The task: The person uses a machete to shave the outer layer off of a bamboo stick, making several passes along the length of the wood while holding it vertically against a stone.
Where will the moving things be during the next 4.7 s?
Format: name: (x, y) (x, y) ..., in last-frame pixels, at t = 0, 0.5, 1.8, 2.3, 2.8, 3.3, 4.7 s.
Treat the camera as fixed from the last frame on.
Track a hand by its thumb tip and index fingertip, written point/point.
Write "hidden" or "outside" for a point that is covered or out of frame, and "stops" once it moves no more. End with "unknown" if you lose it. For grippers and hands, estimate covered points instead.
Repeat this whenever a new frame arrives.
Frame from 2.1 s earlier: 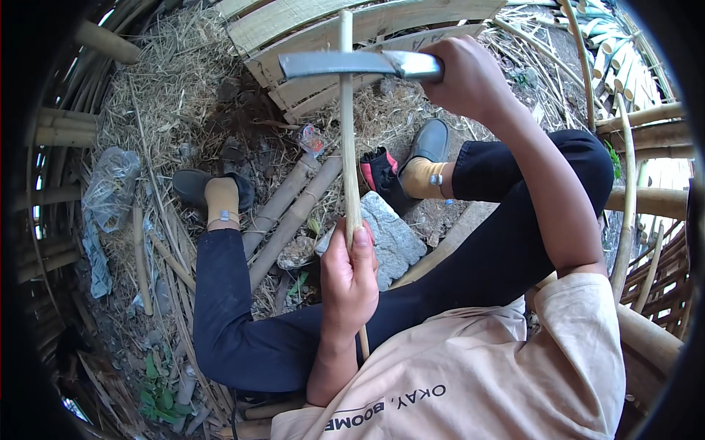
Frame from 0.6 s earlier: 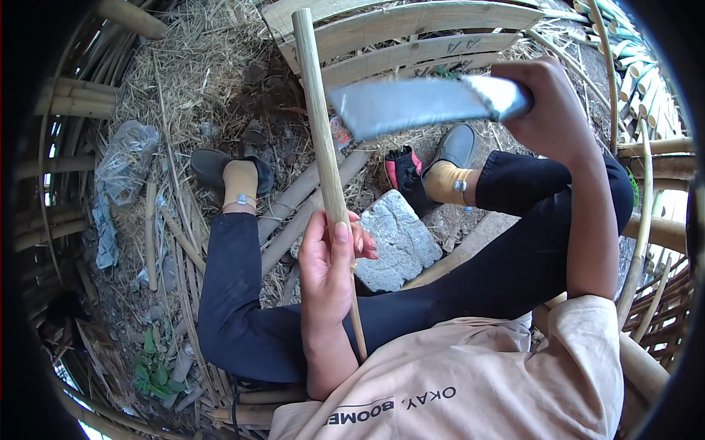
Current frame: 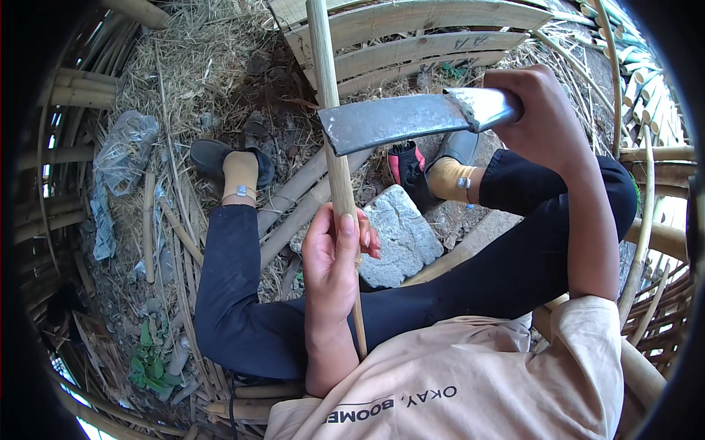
bamboo stick: (342, 192) (330, 194) (333, 175) (344, 199) (340, 194) (346, 205) (362, 195)
machete: (424, 114) (410, 144) (369, 187) (367, 137) (401, 95) (365, 182) (382, 138)
left hand: (350, 215)/(362, 217) (324, 209)/(350, 219) (333, 210)/(358, 222) (345, 219)/(368, 234) (337, 208)/(363, 223) (348, 208)/(368, 221) (362, 205)/(381, 218)
right hand: (498, 113)/(490, 99) (479, 127)/(474, 116) (432, 173)/(436, 160) (439, 118)/(432, 107) (442, 117)/(444, 108) (425, 170)/(431, 159) (442, 136)/(441, 128)

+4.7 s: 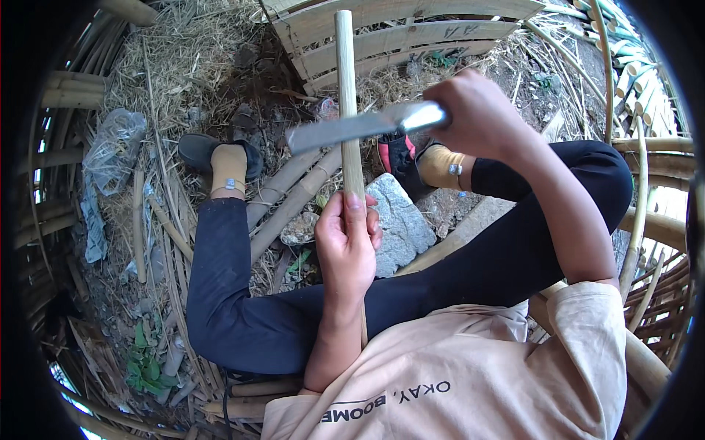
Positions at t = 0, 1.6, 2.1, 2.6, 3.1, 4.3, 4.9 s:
machete: (372, 124) (362, 155) (427, 45) (364, 167) (463, 24) (405, 74) (358, 134)
left hand: (353, 191)/(372, 205) (345, 194)/(368, 209) (346, 191)/(372, 202) (339, 192)/(363, 205) (356, 195)/(381, 210) (331, 186)/(362, 202) (341, 192)/(368, 210)
right hand: (433, 121)/(432, 113) (421, 137)/(421, 126) (431, 77)/(446, 75) (415, 147)/(414, 137) (451, 47)/(478, 61) (440, 90)/(445, 81) (422, 120)/(419, 113)

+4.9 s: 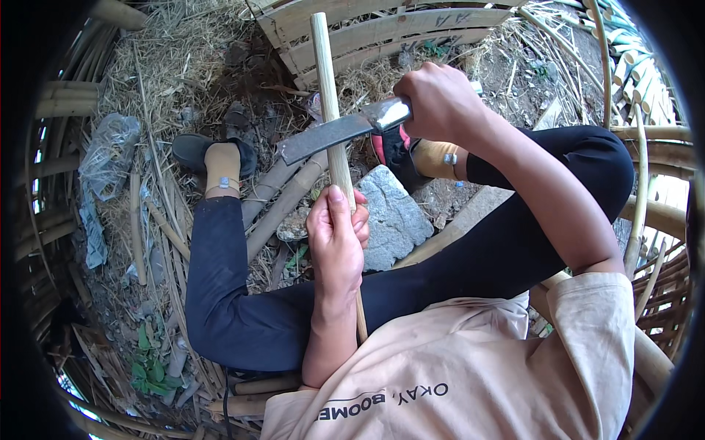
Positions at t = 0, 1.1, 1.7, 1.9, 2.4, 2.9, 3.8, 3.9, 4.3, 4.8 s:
bamboo stick: (340, 178) (371, 186) (432, 166) (448, 171) (421, 214) (424, 211) (443, 194) (440, 195) (447, 197) (449, 199)
machete: (350, 126) (445, 7) (479, 26) (500, 27) (461, 25) (474, 36) (473, 35) (469, 34) (475, 33) (479, 34)
left hand: (333, 186)/(361, 204) (358, 188)/(388, 206) (415, 193)/(428, 211) (426, 194)/(431, 213) (223, 166)/(242, 178) (279, 165)/(268, 159) (597, 391)/(625, 420) unknown
right hand: (415, 110)/(412, 103) (451, 32)/(466, 34) (455, 41)/(428, 48) (483, 41)/(455, 42) (447, 36)/(422, 46) (450, 45)/(425, 54) (450, 45)/(429, 50) (451, 45)/(429, 50) (456, 46)/(436, 51) (460, 45)/(438, 47)

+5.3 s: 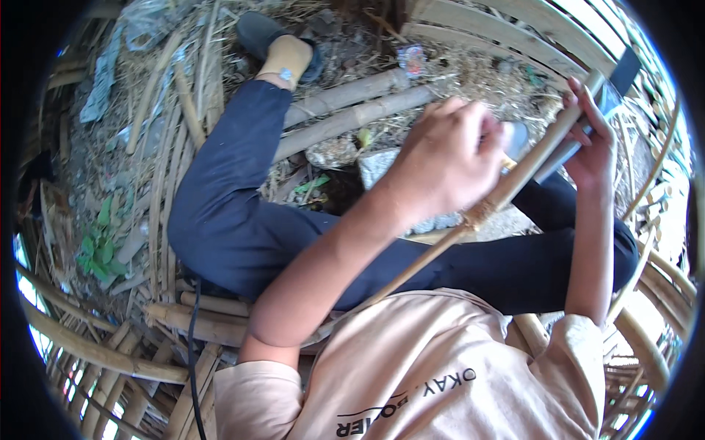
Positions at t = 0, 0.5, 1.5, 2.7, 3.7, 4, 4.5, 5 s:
bamboo stick: (490, 206) (498, 188) (465, 116) (464, 148) (455, 136) (464, 147) (458, 137) (463, 147)
machete: (604, 102) (598, 97) (490, 106) (456, 112) (450, 110) (452, 114) (459, 101) (464, 89)
left hand: (513, 138)/(491, 143) (502, 171)/(503, 205) (451, 105)/(480, 124) (456, 132)/(472, 156) (447, 123)/(465, 144) (458, 140)/(471, 166) (452, 130)/(465, 152) (452, 134)/(467, 163)
right hand: (584, 94)/(562, 76) (582, 81)/(551, 64) (525, 141)/(532, 133) (522, 125)/(518, 113) (513, 141)/(518, 132) (522, 128)/(522, 120) (589, 102)/(587, 100) (520, 121)/(522, 112)

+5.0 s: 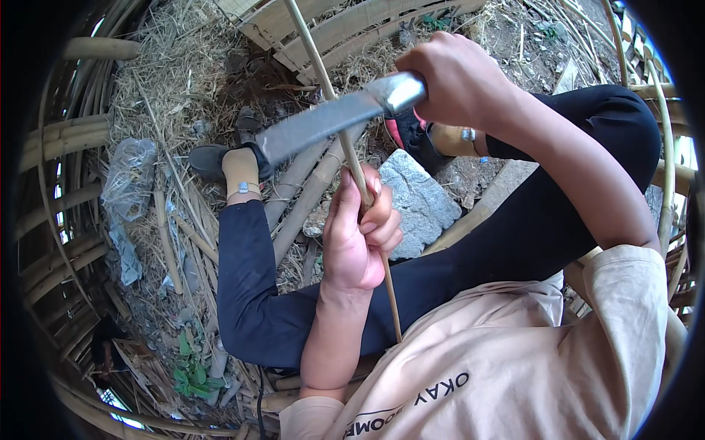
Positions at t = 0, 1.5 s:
bamboo stick: (358, 176) (392, 166)
machete: (347, 111) outside
left hand: (341, 173)/(371, 186) (380, 184)/(408, 208)
right hand: (419, 91)/(414, 80) (438, 6)/(442, 8)

